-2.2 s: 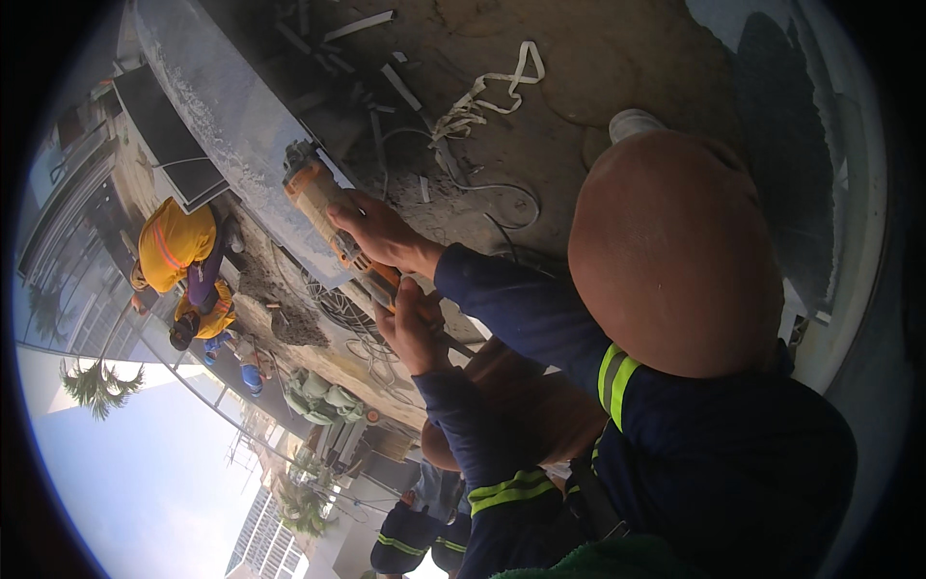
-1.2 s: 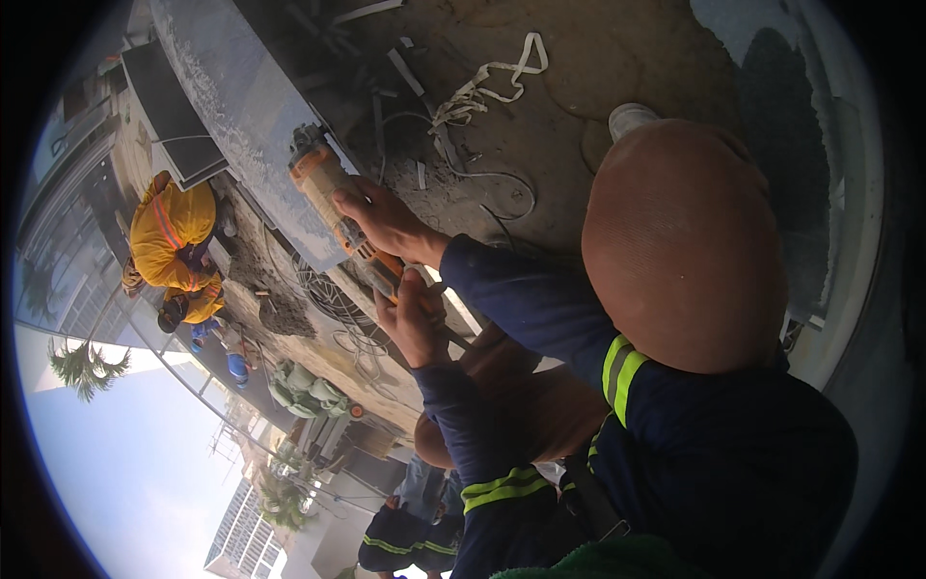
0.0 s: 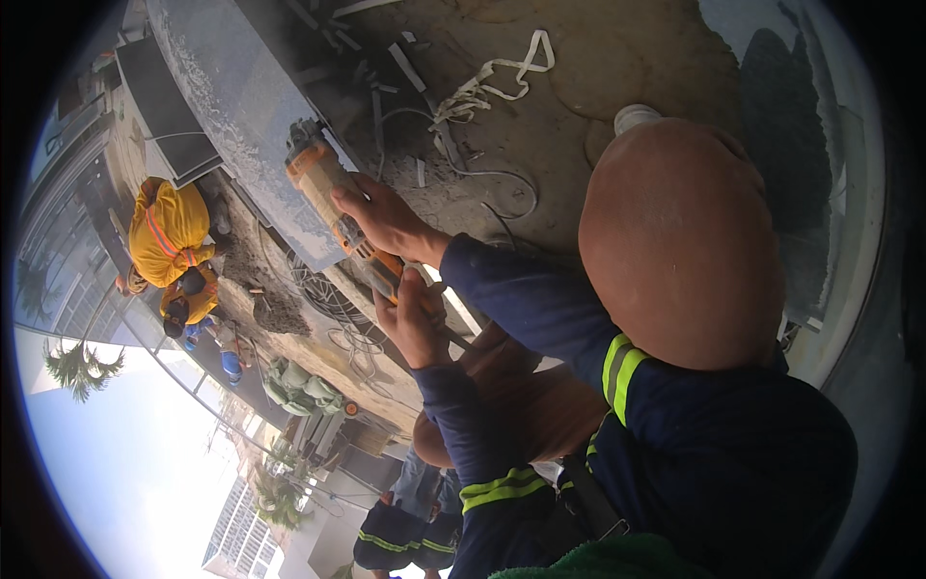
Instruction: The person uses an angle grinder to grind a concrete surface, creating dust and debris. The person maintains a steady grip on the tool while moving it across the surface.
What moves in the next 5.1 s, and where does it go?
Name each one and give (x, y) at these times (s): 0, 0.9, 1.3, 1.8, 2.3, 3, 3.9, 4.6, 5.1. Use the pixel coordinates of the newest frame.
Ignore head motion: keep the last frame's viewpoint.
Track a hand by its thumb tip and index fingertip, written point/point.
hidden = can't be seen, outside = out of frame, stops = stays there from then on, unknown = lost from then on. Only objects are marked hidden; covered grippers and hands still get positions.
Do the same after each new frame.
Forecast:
orange angle grinder: (333, 198) (334, 204) (340, 211) (350, 217) (343, 215) (333, 205) (344, 217) (354, 224) (357, 231)
left hand: (407, 273)/(398, 263) (407, 271)/(401, 268) (415, 282)/(404, 271) (426, 289)/(419, 285) (418, 285)/(413, 284) (404, 272)/(398, 266) (418, 287)/(416, 288) (426, 297)/(417, 289) (432, 303)/(427, 303)
right hand: (335, 192)/(335, 192) (338, 192)/(337, 197) (344, 203)/(340, 203) (355, 209)/(351, 210) (348, 207)/(345, 207) (337, 193)/(337, 203) (352, 211)/(347, 209) (358, 218)/(359, 217) (363, 221)/(365, 223)

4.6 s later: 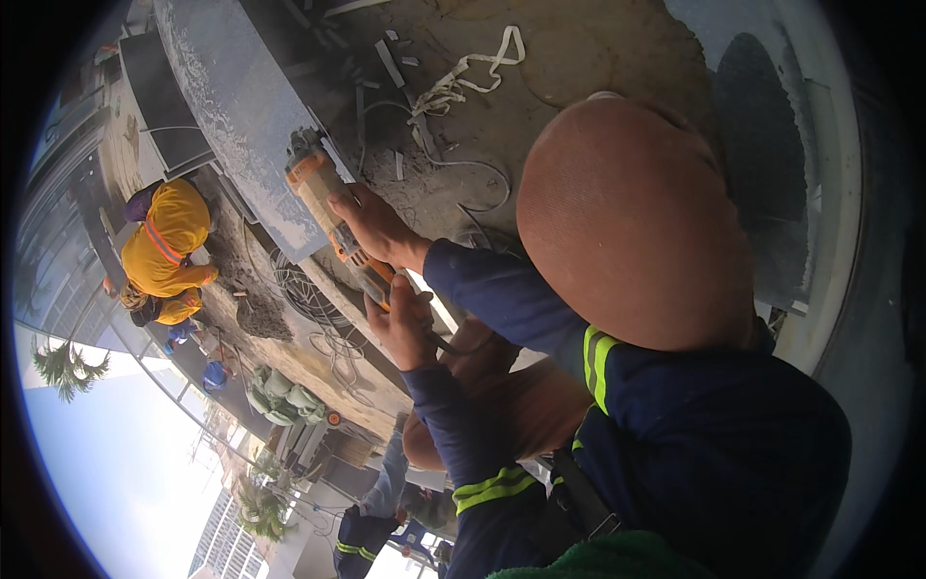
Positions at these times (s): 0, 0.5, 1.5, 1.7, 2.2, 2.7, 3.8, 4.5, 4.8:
left hand: (396, 277)/(388, 272) (402, 283)/(398, 285) (389, 266)/(383, 262) (384, 263)/(379, 258) (384, 257)/(383, 263) (391, 266)/(387, 266) (395, 273)/(389, 269) (387, 266)/(386, 270) (397, 271)/(391, 265)
right hand: (333, 198)/(335, 202) (337, 201)/(341, 209) (323, 181)/(326, 192) (322, 178)/(324, 193) (322, 177)/(324, 193) (328, 185)/(331, 200) stops

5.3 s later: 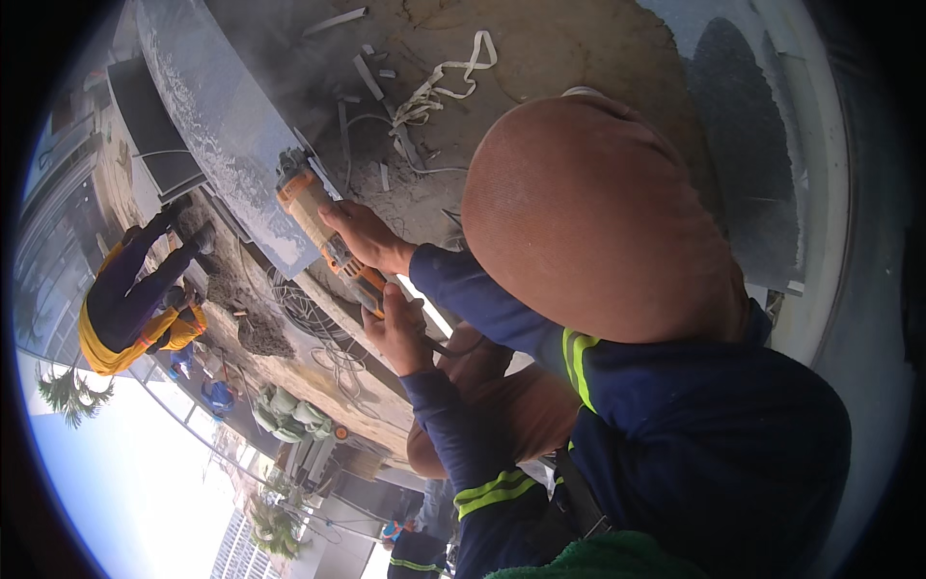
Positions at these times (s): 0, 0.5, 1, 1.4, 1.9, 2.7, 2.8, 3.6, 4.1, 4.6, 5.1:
left hand: (387, 286)/(382, 284) (393, 290)/(397, 298) (386, 285)/(394, 296) (381, 279)/(381, 278) (380, 275)/(377, 271) (393, 290)/(398, 297) (397, 293)/(394, 292) (392, 289)/(391, 286) (385, 276)/(384, 283) (388, 281)/(387, 280) (396, 290)/(393, 288)

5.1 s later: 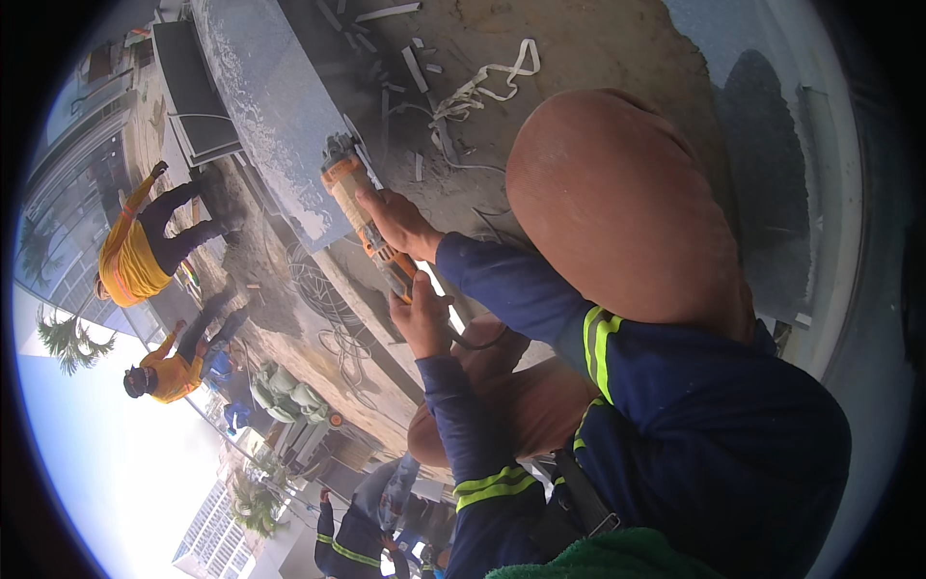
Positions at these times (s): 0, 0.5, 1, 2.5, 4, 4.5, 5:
left hand: (420, 271)/(417, 270) (426, 278)/(424, 285) (426, 265)/(422, 268) (426, 262)/(424, 267) (427, 285)/(422, 281) (428, 286)/(426, 289) (422, 278)/(420, 281)

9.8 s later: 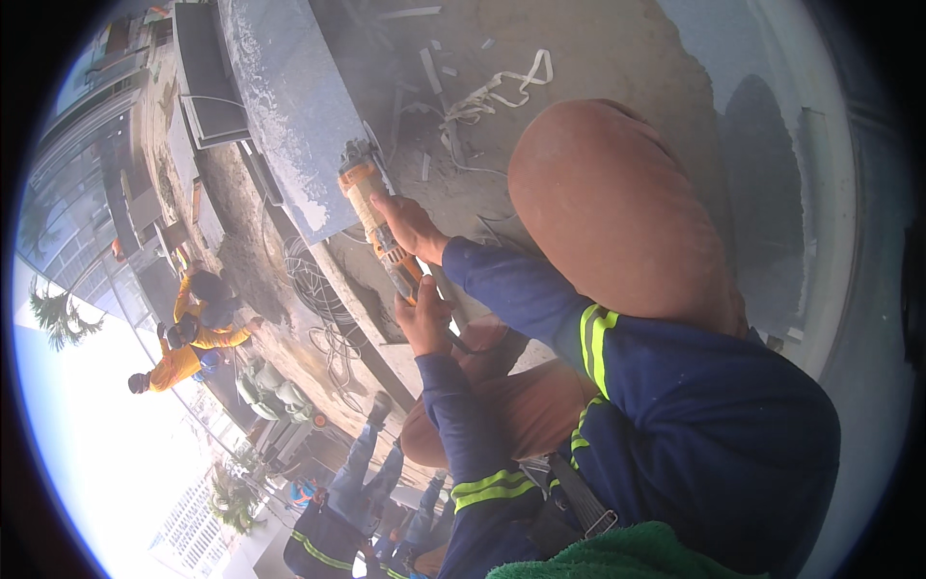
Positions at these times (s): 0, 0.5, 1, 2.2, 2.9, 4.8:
orange angle grinder: (373, 216) (380, 222) (383, 232) (374, 228) (382, 229) (395, 256)
left hand: (426, 274)/(422, 279) (434, 286)/(427, 285) (435, 298)/(430, 295) (427, 290)/(422, 285) (435, 295)/(430, 295) (447, 322)/(440, 320)
right hand: (375, 197)/(375, 216) (381, 205)/(380, 222) (383, 214)/(382, 232) (375, 208)/(377, 225) (381, 212)/(382, 230) (394, 239)/(397, 252)

